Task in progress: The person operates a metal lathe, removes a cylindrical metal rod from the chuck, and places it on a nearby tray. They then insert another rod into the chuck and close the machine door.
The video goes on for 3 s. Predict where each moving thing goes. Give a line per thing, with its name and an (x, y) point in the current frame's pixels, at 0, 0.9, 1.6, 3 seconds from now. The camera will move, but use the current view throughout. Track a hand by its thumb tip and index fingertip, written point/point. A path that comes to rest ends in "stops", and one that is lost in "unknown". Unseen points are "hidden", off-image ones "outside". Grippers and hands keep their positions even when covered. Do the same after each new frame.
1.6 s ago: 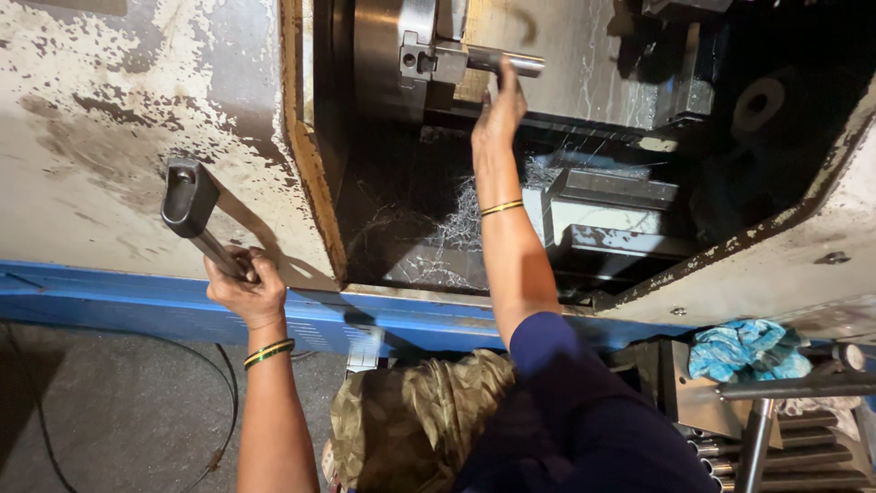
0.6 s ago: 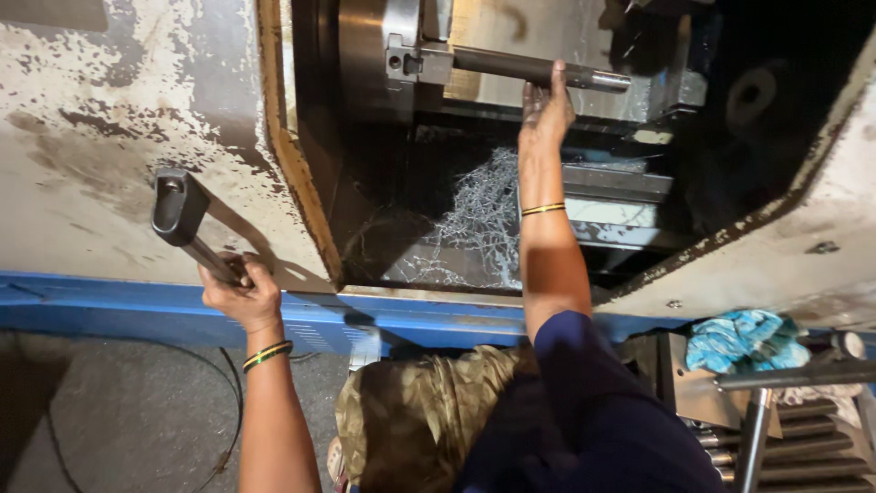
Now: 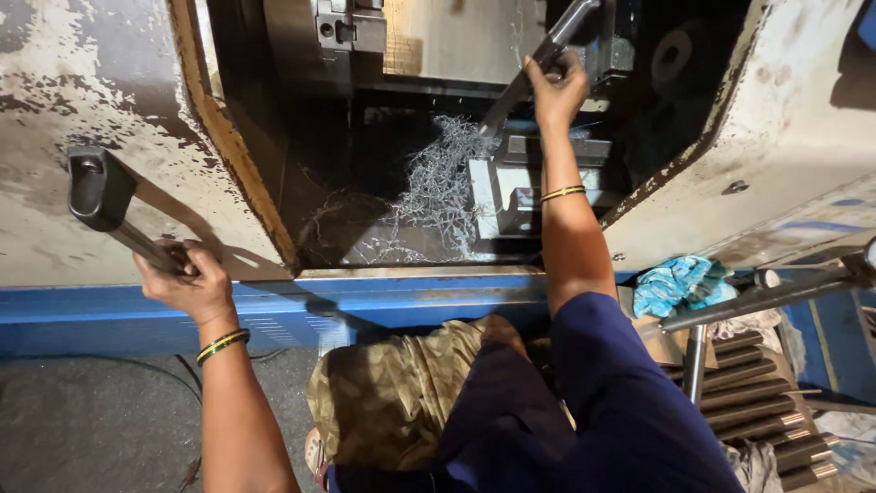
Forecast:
cylindrical metal rod: (542, 60) (539, 85) (501, 152) (464, 225)
right hand: (524, 50)/(542, 53) (526, 75)/(550, 77) (477, 158)/(498, 148) (454, 239)/(464, 217)

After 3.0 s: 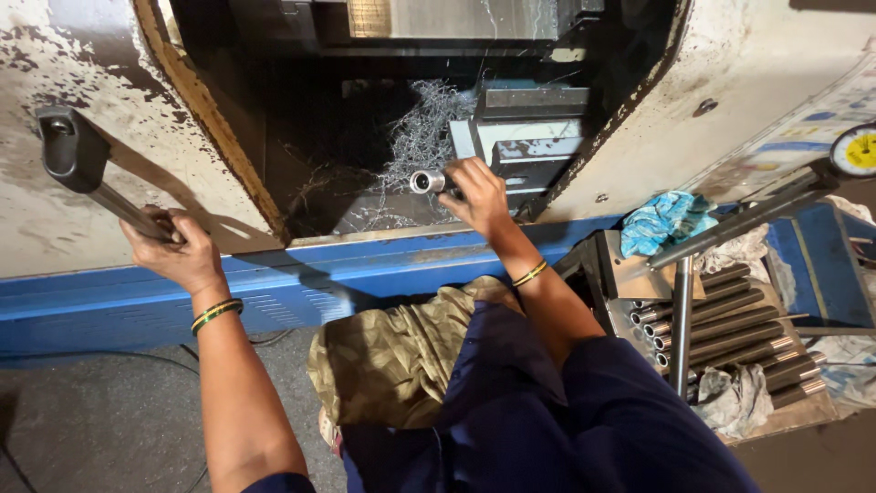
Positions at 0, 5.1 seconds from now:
cylindrical metal rod: (449, 181) (711, 235)
cylindrical metal rod: (680, 326) outside
right hand: (440, 196)/(448, 172) (853, 316)/outside

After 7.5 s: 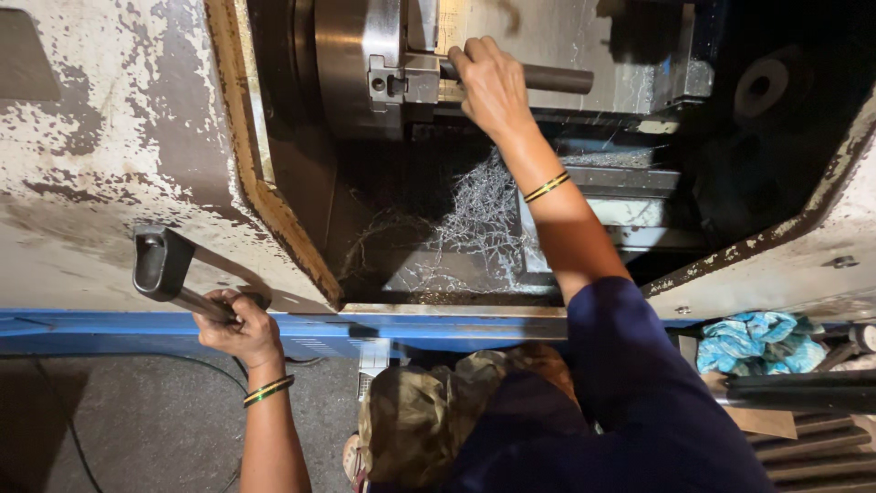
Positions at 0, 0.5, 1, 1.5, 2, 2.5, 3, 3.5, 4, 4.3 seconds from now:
cylindrical metal rod: (500, 75) (493, 75) (498, 69) (461, 66) stops
left hand: (231, 296)/(229, 293) (232, 297)/(227, 292) (232, 294)/(224, 290) (233, 295)/(225, 290) (232, 296)/(226, 292) (234, 294)/(227, 292) (236, 293)/(227, 291) (242, 296)/(229, 294) (240, 309)/(222, 300) (243, 310)/(226, 303)
right hand: (478, 80)/(458, 53) (537, 83)/(603, 50) (565, 84)/(584, 60) (488, 85)/(504, 59) (486, 74)/(502, 46) (492, 55)/(483, 59) (488, 60)/(496, 41) (530, 15)/outside (517, 1)/outside (513, 6)/outside

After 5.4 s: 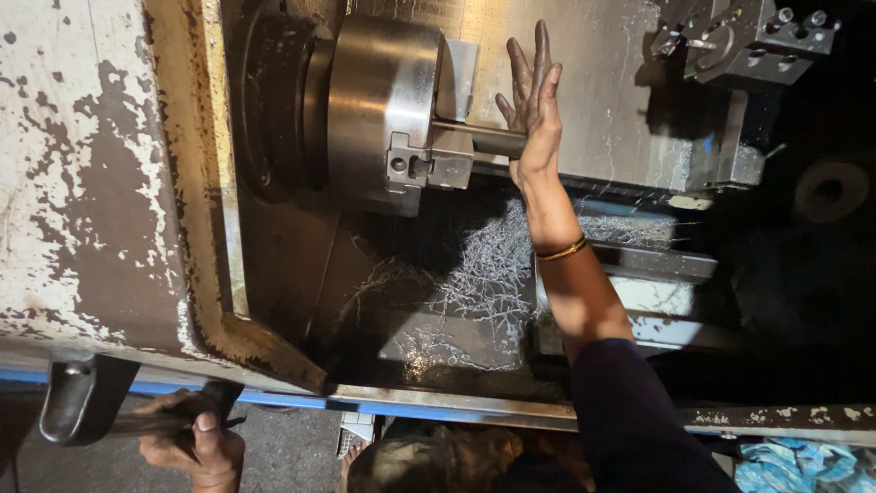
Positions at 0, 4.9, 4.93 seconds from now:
sliding machine door with handle: (99, 240) (577, 370) (576, 371)
left hand: (203, 413)/(188, 400) outside/(664, 474) outside/(663, 473)

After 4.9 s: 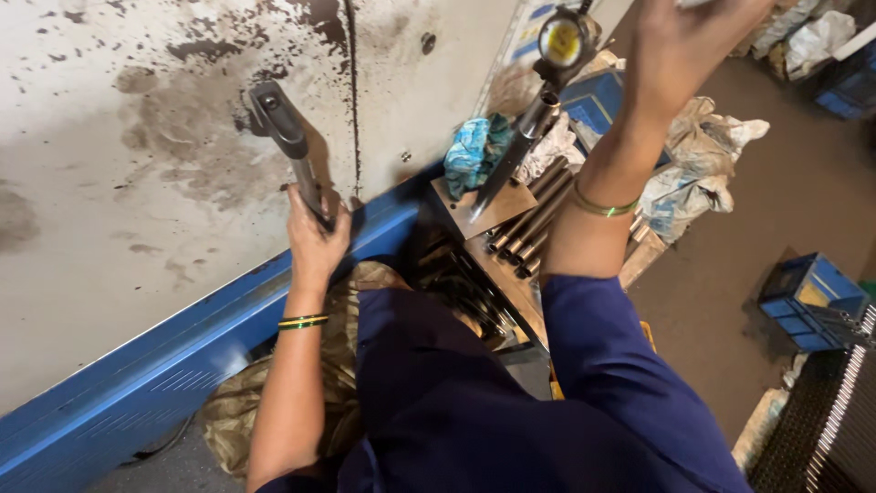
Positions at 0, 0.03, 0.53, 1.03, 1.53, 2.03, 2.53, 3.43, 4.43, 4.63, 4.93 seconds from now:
sliding machine door with handle: (185, 157) (185, 159) (210, 169) (214, 163) (221, 169) (228, 170) (229, 171) (230, 170) (234, 172) (239, 167) (244, 170)

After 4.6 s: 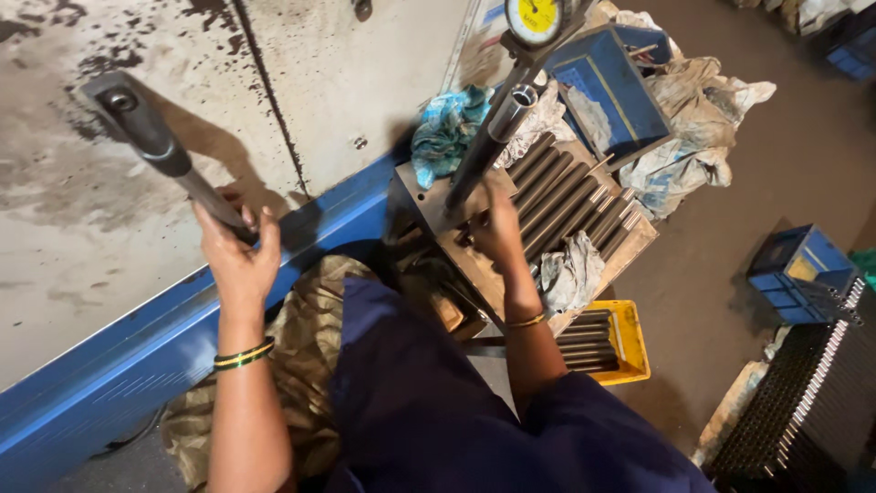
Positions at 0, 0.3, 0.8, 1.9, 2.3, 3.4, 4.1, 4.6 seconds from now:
cylindrical metal rod: (489, 148) (489, 148) (489, 148) (489, 148) (489, 148) (508, 116) stops
sliding machine door with handle: (137, 164) (149, 165) (151, 157) (160, 121) (150, 126) stops
dial bore gauge with long stem: hidden (533, 100) (533, 94) (613, 63) outside outside outside outside
left hand: (267, 209)/(230, 192) (266, 206)/(228, 193) (272, 200)/(238, 189) (274, 203)/(238, 186) (270, 218)/(226, 218) (496, 88)/(519, 82) (502, 93)/(517, 94) (510, 99)/(523, 99)
right hand: (475, 208)/(483, 173) (521, 134)/(533, 123) (523, 96)/(518, 99) (612, 63)/(610, 54) outside outside outside outside

